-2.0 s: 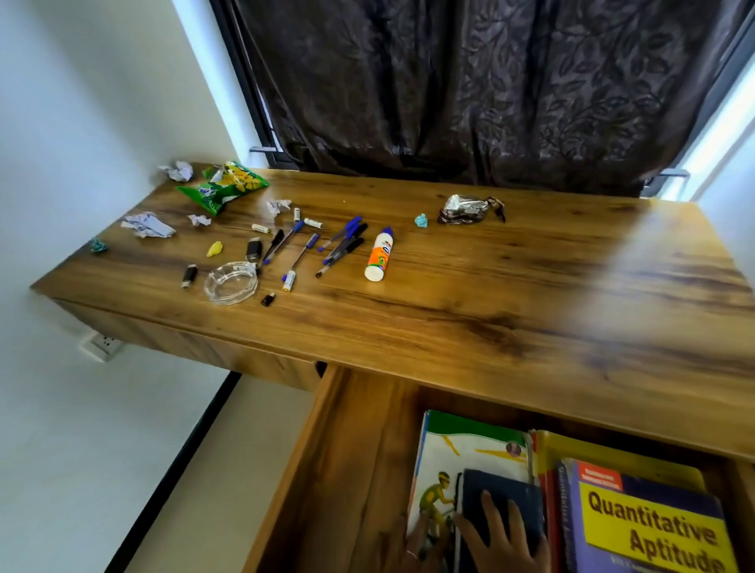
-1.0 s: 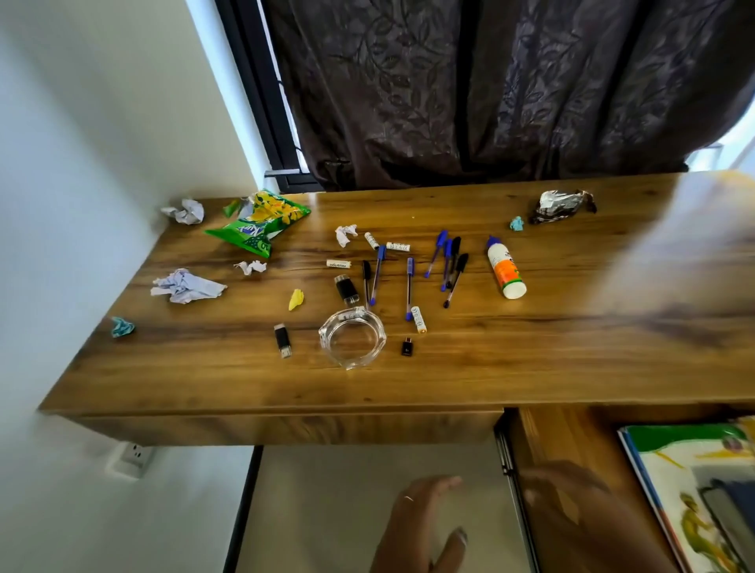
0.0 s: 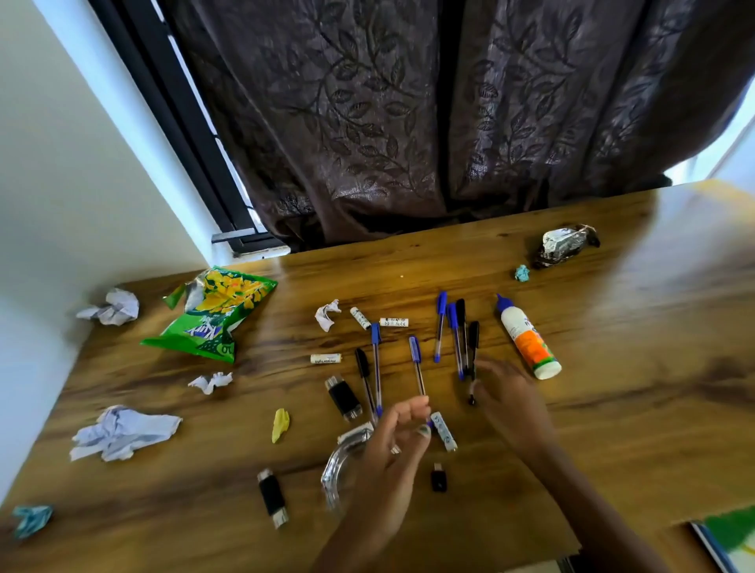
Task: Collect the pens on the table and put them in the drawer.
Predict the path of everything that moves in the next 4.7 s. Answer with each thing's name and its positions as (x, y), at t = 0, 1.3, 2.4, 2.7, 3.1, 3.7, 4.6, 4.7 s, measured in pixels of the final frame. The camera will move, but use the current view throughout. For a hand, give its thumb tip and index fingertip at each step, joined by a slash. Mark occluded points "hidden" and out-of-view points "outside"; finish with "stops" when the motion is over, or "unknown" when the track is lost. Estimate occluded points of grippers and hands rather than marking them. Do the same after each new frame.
black-capped pen: (473, 357) (403, 395) (399, 398) (385, 398) (335, 400) (325, 405) (345, 395) (351, 402)
black-capped pen: (464, 334) (464, 334) (429, 335) (391, 382) (338, 391) (329, 396) (349, 384) (355, 391)
left hand: (436, 425)/(433, 400) (393, 338)/(416, 334) (401, 347)/(426, 350) (393, 351)/(415, 352) (335, 363)/(352, 352) (333, 372)/(344, 356) (357, 361)/(379, 354) (365, 365)/(383, 356)
right hand: (475, 382)/(471, 363) (444, 327)/(435, 312) (427, 350)/(423, 341) (377, 379)/(372, 360) (366, 370)/(357, 369) (370, 382)/(370, 378) (351, 383)/(362, 388) (357, 375)/(363, 381)

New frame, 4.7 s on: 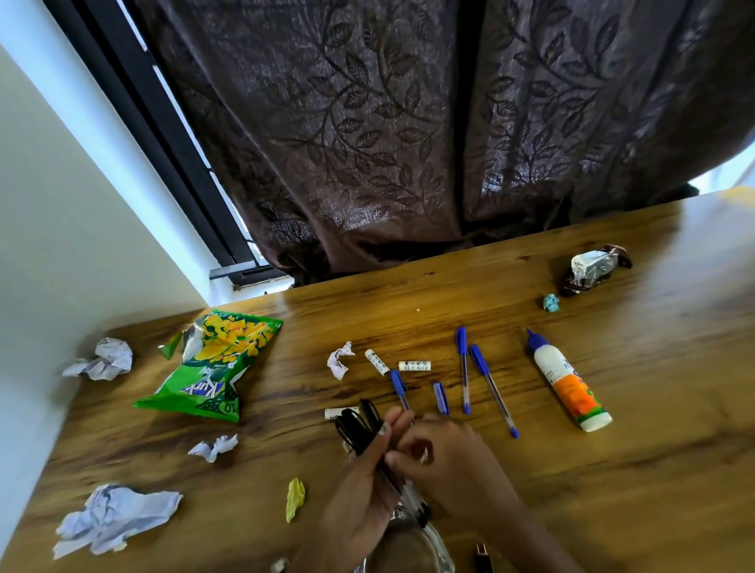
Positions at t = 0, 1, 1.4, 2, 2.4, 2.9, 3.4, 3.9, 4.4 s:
black-capped pen: (373, 463) (384, 462) (382, 462) (379, 461) (367, 465) (373, 467) (354, 471) (350, 497) outside
black-capped pen: (380, 460) (390, 458) (389, 459) (386, 458) (375, 461) (380, 464) (361, 468) (357, 494) outside
black-capped pen: (390, 455) (397, 456) (396, 456) (393, 455) (382, 459) (387, 462) (368, 464) (365, 489) outside
blue-capped pen: (494, 391) (405, 444) (403, 450) (398, 447) (389, 451) (394, 455) (375, 457) (370, 484) outside
blue-capped pen: (464, 370) (464, 370) (464, 368) (421, 410) (397, 446) (401, 451) (382, 454) (379, 479) outside
blue-capped pen: (441, 403) (441, 403) (441, 403) (441, 403) (451, 438) (411, 443) (390, 451) (385, 484) outside
blue-capped pen: (402, 395) (402, 395) (402, 395) (402, 395) (402, 395) (402, 395) (409, 427) (417, 469) outside
left hand: (390, 431)/(409, 415) (413, 430)/(422, 407) (410, 431)/(414, 405) (402, 428)/(411, 405) (395, 432)/(400, 406) (404, 437)/(412, 427) (383, 437)/(388, 413) (378, 459)/(381, 431) (442, 540)/(442, 504)
right hand: (384, 449)/(391, 453) (415, 459)/(401, 449) (460, 374)/(467, 356) (428, 424)/(415, 404) (437, 416)/(434, 396) (400, 423)/(387, 411) (407, 417)/(408, 389) (416, 431)/(410, 403) (443, 545)/(431, 510)

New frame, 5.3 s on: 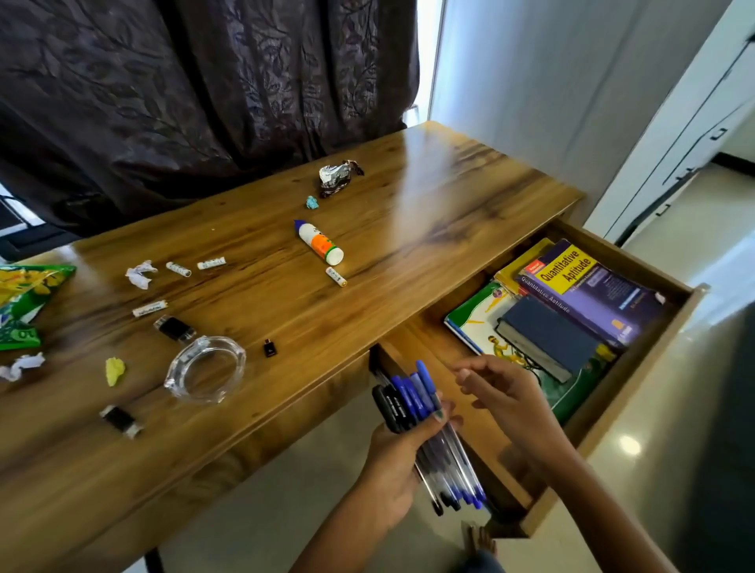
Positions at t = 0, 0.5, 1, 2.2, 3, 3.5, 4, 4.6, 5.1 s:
black-capped pen: (408, 450) (512, 419) hidden hidden hidden hidden hidden hidden hidden
black-capped pen: (416, 447) (518, 416) hidden hidden hidden hidden hidden hidden hidden
black-capped pen: (425, 445) (522, 414) hidden hidden hidden hidden hidden hidden hidden
blue-capped pen: (432, 441) (527, 412) hidden hidden hidden hidden hidden hidden hidden
blue-capped pen: (440, 441) (532, 411) hidden hidden hidden hidden hidden hidden hidden
blue-capped pen: (446, 439) (536, 409) hidden hidden hidden hidden hidden hidden hidden
blue-capped pen: (452, 431) (544, 403) hidden hidden hidden hidden hidden hidden hidden
bunch of blue and black pens: hidden hidden (505, 427) (490, 422) (500, 427) (495, 434) (506, 425) (485, 420) (485, 420)
left hand: (454, 426)/(449, 407) (543, 392)/(529, 383) (514, 411)/(505, 405) (494, 421)/(451, 410) (494, 433)/(463, 391) (467, 420)/(456, 423) (480, 396)/(462, 364) (454, 390)/(430, 355) (338, 417)/(312, 371)
right hand: (460, 372)/(450, 368) (502, 351)/(490, 356) (475, 389)/(459, 390) (480, 391)/(453, 384) (478, 403)/(457, 389) (481, 399)/(457, 392) (491, 382)/(465, 370) (457, 374)/(434, 363) (337, 395)/(316, 385)

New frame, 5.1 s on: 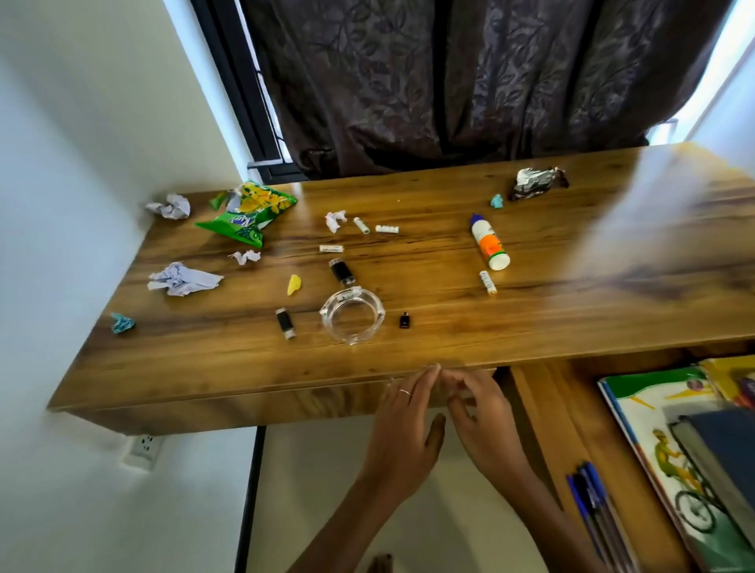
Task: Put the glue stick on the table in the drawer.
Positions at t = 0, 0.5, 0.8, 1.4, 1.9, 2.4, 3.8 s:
white and orange glue bottle: (488, 242) (488, 242) (485, 235) (507, 241) (635, 352) (657, 503) (669, 501)
wooden drawer: (649, 467) (649, 467) (649, 467) (649, 467) (649, 467) (649, 467) (705, 464)
left hand: (442, 412)/(436, 358) (364, 351)/(361, 310) (383, 298)/(382, 264) (421, 285)/(424, 254) (499, 411)/(515, 373) outside/(609, 491) outside/(657, 506)
right hand: (450, 392)/(435, 372) (442, 313)/(436, 296) (474, 256)/(477, 238) (496, 248)/(514, 236) (610, 366)/(643, 351) (652, 530)/(679, 506) outside/(714, 471)

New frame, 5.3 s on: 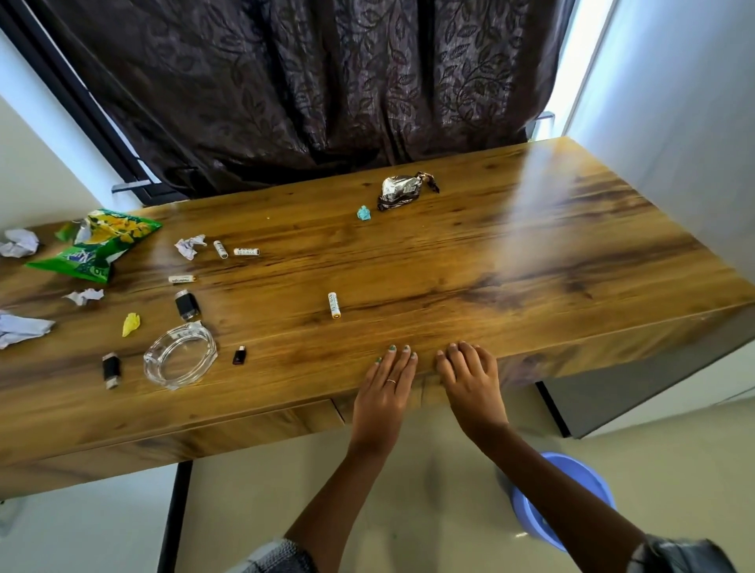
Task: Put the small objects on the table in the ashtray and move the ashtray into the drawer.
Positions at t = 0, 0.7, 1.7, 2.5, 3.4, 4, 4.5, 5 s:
wooden drawer: (549, 369) (510, 375) hidden hidden hidden hidden hidden hidden
small white battery: (334, 305) (334, 305) hidden (170, 334) (177, 325) (168, 323) (168, 324) (143, 329)
small white battery: (247, 252) (247, 252) (247, 252) (247, 252) (153, 287) (155, 310) (157, 311) (138, 318)
small white battery: (221, 249) (221, 249) (221, 249) (221, 249) (221, 249) (220, 248) (155, 281) (141, 311)
left hand: (408, 397)/(412, 361) (401, 407)/(391, 368) (177, 358)/(171, 324) (152, 296)/(180, 289) (151, 287)/(186, 284) (142, 286)/(175, 277) (144, 287)/(176, 282) (128, 298)/(147, 284)
right hand: (456, 387)/(450, 358) (410, 410)/(410, 369) (318, 320)/(327, 295) (140, 318)/(134, 301) (158, 286)/(154, 278) (217, 250)/(229, 234) (164, 283)/(150, 274) (178, 268)/(178, 262)

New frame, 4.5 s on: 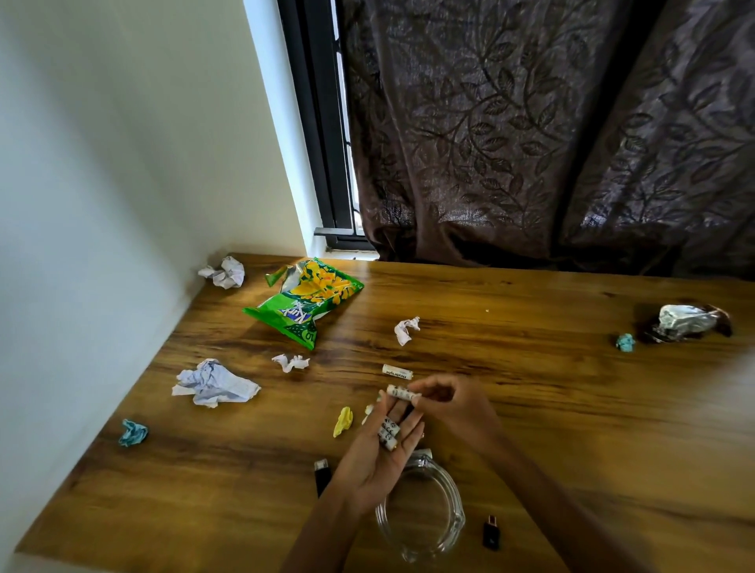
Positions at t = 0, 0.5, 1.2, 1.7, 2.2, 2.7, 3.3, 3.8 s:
small white battery: (387, 438) (359, 436) (366, 447) (355, 455) (369, 462) (366, 484) (391, 511) (402, 506)
small white battery: (390, 428) (363, 426) (371, 437) (362, 446) (376, 455) (373, 479) (398, 506) (406, 505)
small white battery: (402, 393) (367, 418) (372, 427) (366, 438) (380, 446) (380, 471) (406, 499) (411, 500)
small white battery: (398, 372) (396, 371) (373, 412) (369, 427) (382, 433) (383, 456) (412, 489) (415, 491)
small white battery: hidden (411, 456) (411, 456) (411, 456) (419, 447) (443, 491) (431, 538) (431, 538)
left hand: (390, 399)/(412, 391) (360, 401)/(379, 384) (370, 410)/(386, 393) (367, 424)/(377, 402) (379, 431)/(390, 408) (381, 452)/(392, 427) (404, 478)/(419, 468) (400, 476)/(423, 483)
right hand: (411, 398)/(405, 388) (406, 366)/(403, 355) (377, 422)/(376, 413) (421, 442)/(413, 439) (427, 446)/(427, 444) (452, 476)/(446, 466) (429, 492)/(427, 500) (416, 478)/(405, 466)

